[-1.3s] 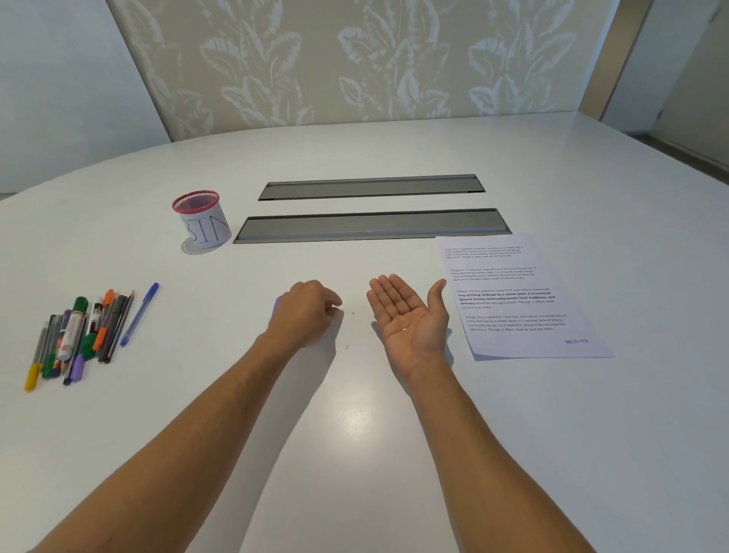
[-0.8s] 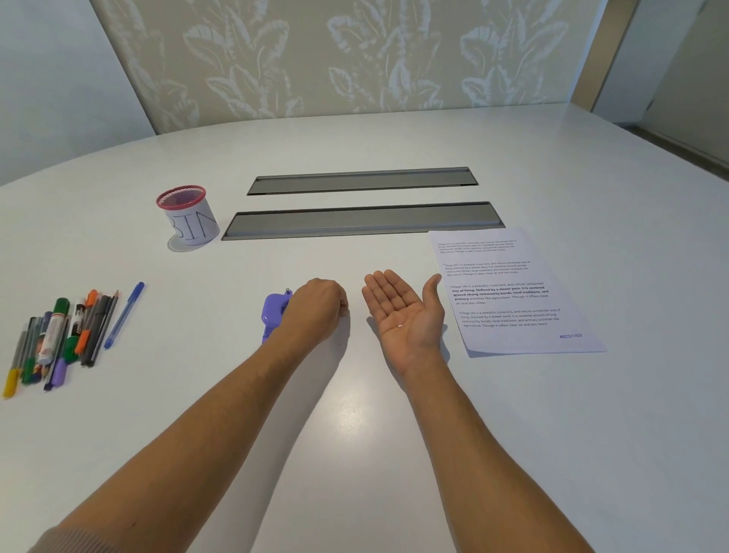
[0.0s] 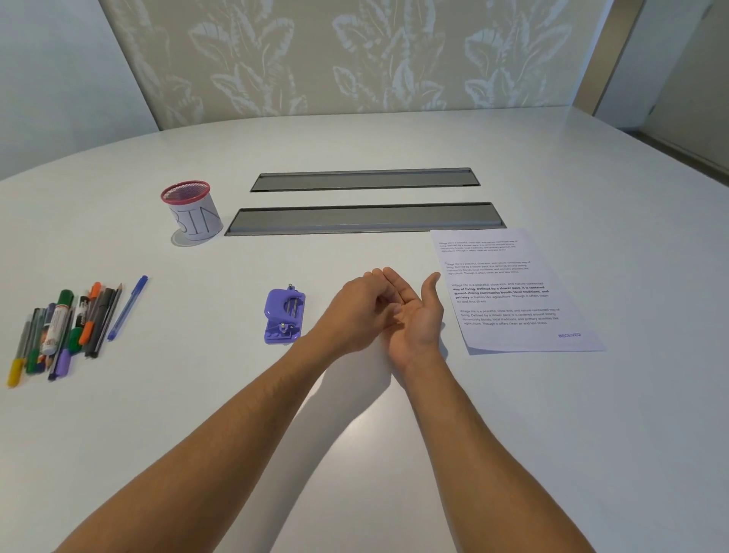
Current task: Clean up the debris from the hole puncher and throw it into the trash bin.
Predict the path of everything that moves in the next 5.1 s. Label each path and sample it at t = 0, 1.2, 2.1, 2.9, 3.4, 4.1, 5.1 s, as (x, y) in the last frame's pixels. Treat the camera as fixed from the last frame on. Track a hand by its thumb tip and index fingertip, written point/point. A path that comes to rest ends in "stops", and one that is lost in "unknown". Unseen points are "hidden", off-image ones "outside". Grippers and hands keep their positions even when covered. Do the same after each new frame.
small white paper punch dot: hidden (398, 317) (396, 316) (402, 313) (406, 312) (347, 259) hidden
left hand: (398, 306)/(397, 307) (332, 334)/(342, 337) (382, 303)/(376, 307) (389, 285)/(389, 284) (337, 267)/(333, 266) (237, 280)/(240, 272) (241, 263)/(254, 252)
right hand: (432, 273)/(384, 275) (428, 270)/(381, 272) (428, 271)/(379, 275) (431, 273)/(382, 274) (432, 268)/(384, 271) (367, 212)/(324, 219) (186, 115)/(182, 145)

